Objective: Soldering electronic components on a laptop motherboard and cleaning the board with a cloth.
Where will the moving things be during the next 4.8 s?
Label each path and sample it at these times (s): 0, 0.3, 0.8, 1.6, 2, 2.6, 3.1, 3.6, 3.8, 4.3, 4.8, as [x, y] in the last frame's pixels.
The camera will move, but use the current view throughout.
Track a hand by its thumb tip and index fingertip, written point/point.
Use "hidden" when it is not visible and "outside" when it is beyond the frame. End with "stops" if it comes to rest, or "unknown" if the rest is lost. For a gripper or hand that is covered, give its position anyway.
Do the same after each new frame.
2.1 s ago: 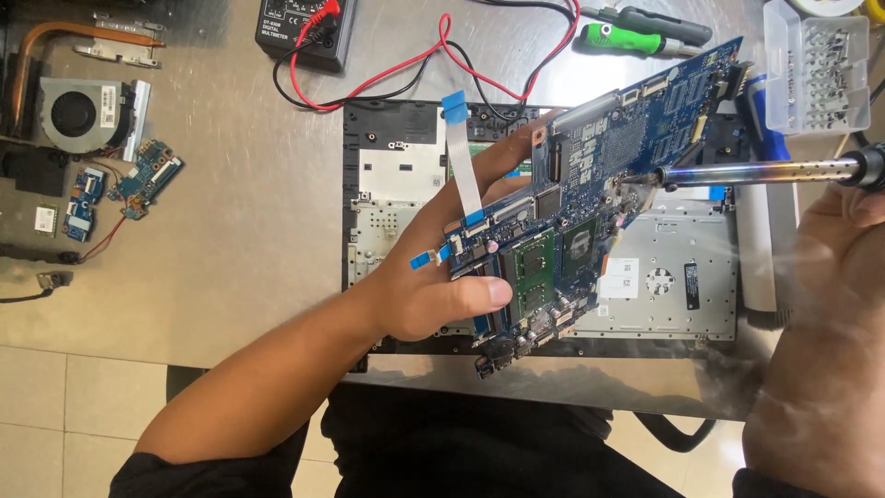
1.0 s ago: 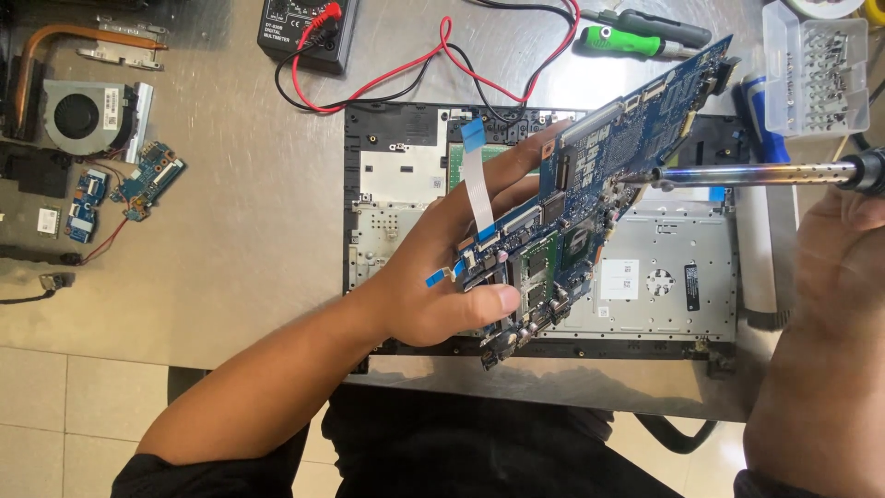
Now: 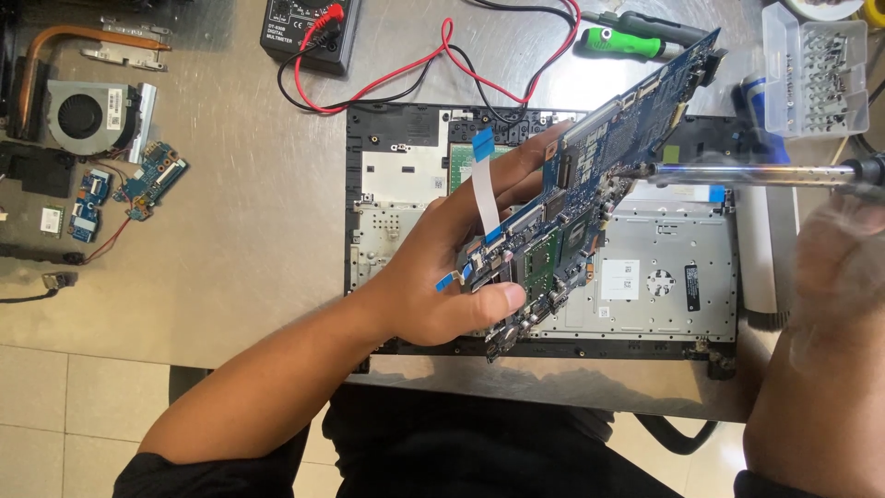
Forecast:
blue laptop motherboard: [577, 206] [572, 204] [551, 214] [510, 192] [505, 186] [507, 190] stops
green-handled soldering iron: [837, 173] [829, 174] [812, 169] outside outside outside outside outside outside outside outside
left hand: [519, 286]/[548, 144] [520, 279]/[542, 137] [498, 230]/[510, 122] [430, 193]/[466, 178] [426, 192]/[458, 170] [429, 194]/[460, 169] [430, 195]/[466, 174] [426, 195]/[465, 195] [426, 195]/[463, 192] [427, 195]/[465, 195] [427, 195]/[464, 187]
right hand: [861, 198]/[862, 209] [860, 200]/[873, 217] outside/[864, 160] outside outside outside outside outside outside outside outside

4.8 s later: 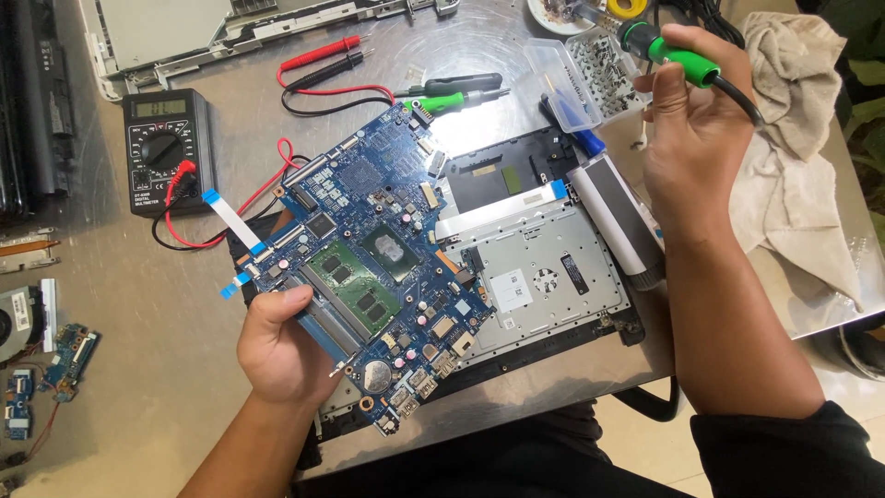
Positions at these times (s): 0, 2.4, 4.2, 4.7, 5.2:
blue laptop motherboard: [371, 260] [394, 268] [407, 281] [413, 276] [404, 274]
green-handled soldering iron: [631, 35] [620, 125] [609, 137] [620, 139] [625, 138]
left hand: [296, 291]/[327, 272] [332, 295]/[337, 269] [317, 277]/[358, 268] [331, 292]/[356, 290] [334, 314]/[349, 282]
right hand: [667, 59]/[671, 37] [691, 123]/[678, 108] [672, 127]/[650, 125] [684, 139]/[668, 108] unknown

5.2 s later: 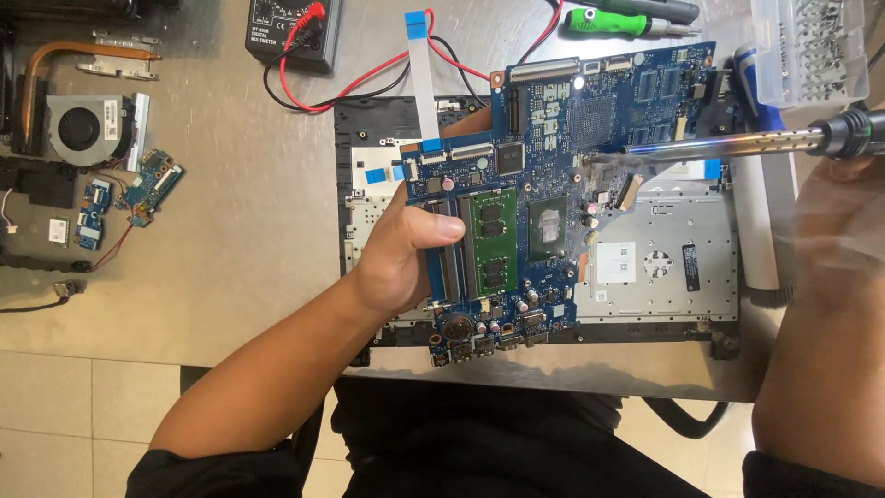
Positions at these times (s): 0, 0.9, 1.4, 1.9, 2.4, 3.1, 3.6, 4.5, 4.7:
left hand: [448, 227]/[473, 197] [457, 211]/[476, 176] [456, 208]/[478, 139] [462, 218]/[480, 185] [464, 220]/[489, 184] [463, 221]/[480, 191] [461, 223]/[489, 171] [455, 230]/[481, 189] [455, 219]/[489, 143]

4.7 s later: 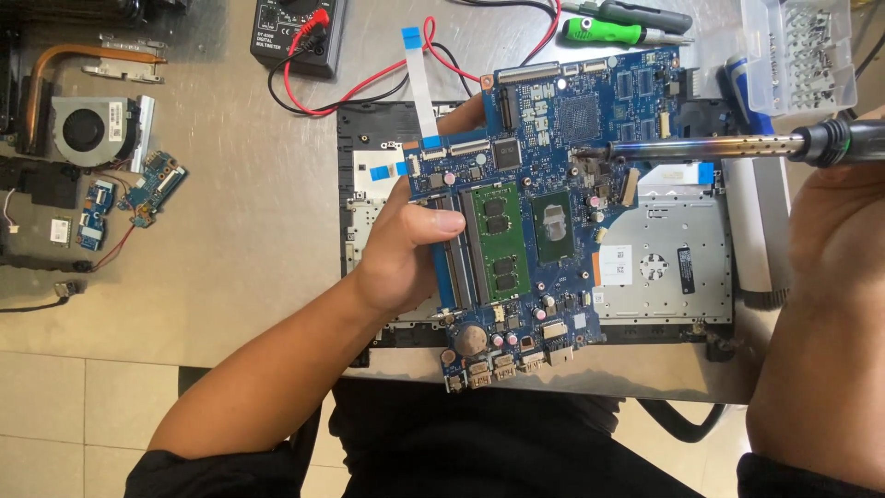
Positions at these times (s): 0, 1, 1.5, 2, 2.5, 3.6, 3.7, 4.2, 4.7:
blue laptop motherboard: [539, 213] [539, 212] [539, 213] [539, 216] [540, 220] [543, 222] [539, 214] [552, 218] [559, 249]
green-handled soldering iron: [808, 144] [810, 142] [811, 142] [812, 146] [812, 151] [815, 140] [846, 125] [834, 128] [778, 153]
left hand: [458, 220]/[491, 147] [456, 205]/[498, 101] [458, 206]/[498, 101] [455, 208]/[500, 101] [455, 206]/[497, 99] [453, 201]/[495, 102] [454, 202]/[495, 102] [475, 233]/[491, 119] [468, 225]/[499, 91]
right hand: outside outside outside/[884, 122] outside/[873, 139] outside/[865, 150] outside/[876, 133] outside outside/[874, 163] outside/[839, 146]

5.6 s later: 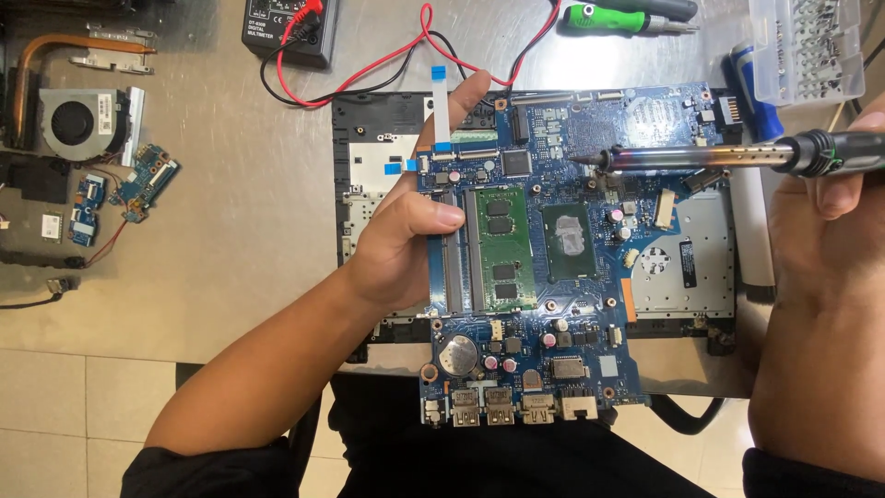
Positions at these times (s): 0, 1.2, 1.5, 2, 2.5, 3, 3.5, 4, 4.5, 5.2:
blue laptop motherboard: [556, 241] [554, 232] [553, 232] [554, 232] [554, 232] [557, 224] stops
green-handled soldering iron: [796, 155] [783, 158] [781, 156] [781, 157] [781, 158] [781, 153] [779, 152] [776, 152] [780, 157] [786, 156]
left hand: [455, 211]/[485, 79] [458, 205]/[476, 76] [459, 207]/[477, 77] [459, 203]/[489, 85] [457, 203]/[500, 94] [457, 197]/[494, 82] [459, 194]/[496, 77] [457, 195]/[494, 77] [459, 194]/[495, 87] [461, 195]/[494, 97]
right hand: outside/[857, 176] outside/[851, 145] outside/[845, 140] outside/[846, 142] outside/[846, 143] outside/[849, 139] outside/[852, 132] outside/[855, 132] outside/[857, 141] outside/[863, 141]

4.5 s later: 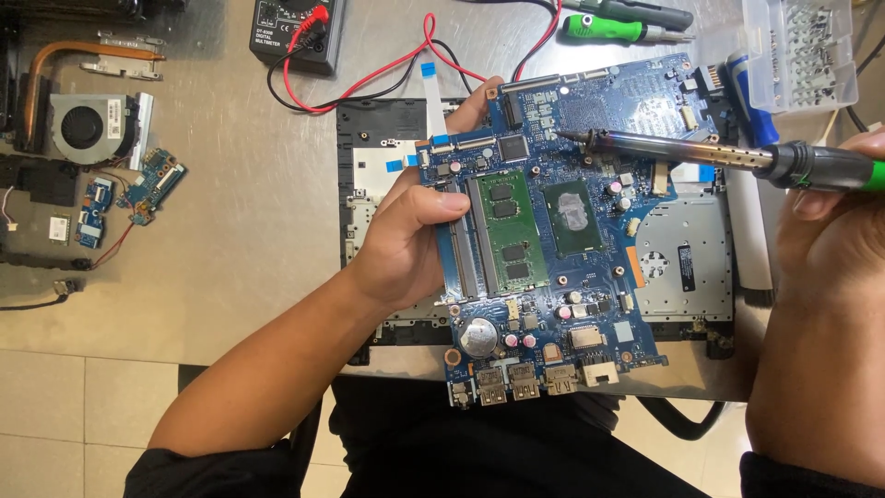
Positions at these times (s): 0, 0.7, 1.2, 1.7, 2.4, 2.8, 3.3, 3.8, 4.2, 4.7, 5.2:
blue laptop motherboard: [556, 223] [557, 223] [559, 213] [530, 197] [519, 190] [531, 188] [520, 191] [522, 187] [512, 180] [525, 173] [532, 175]
green-handled soldering iron: [776, 163] [782, 162] [863, 81] outside outside outside outside outside outside [865, 68] [794, 103]
left hand: [463, 196]/[498, 94] [464, 198]/[497, 103] [471, 214]/[502, 79] [432, 198]/[458, 217] [433, 172]/[468, 110] [450, 167]/[500, 117] [451, 150]/[496, 107] [453, 157]/[496, 113] [438, 162]/[479, 110] [455, 164]/[469, 79] [474, 188]/[474, 100]
right hand: outside/[851, 147] outside/[857, 147] outside outside outside outside outside outside outside outside outside

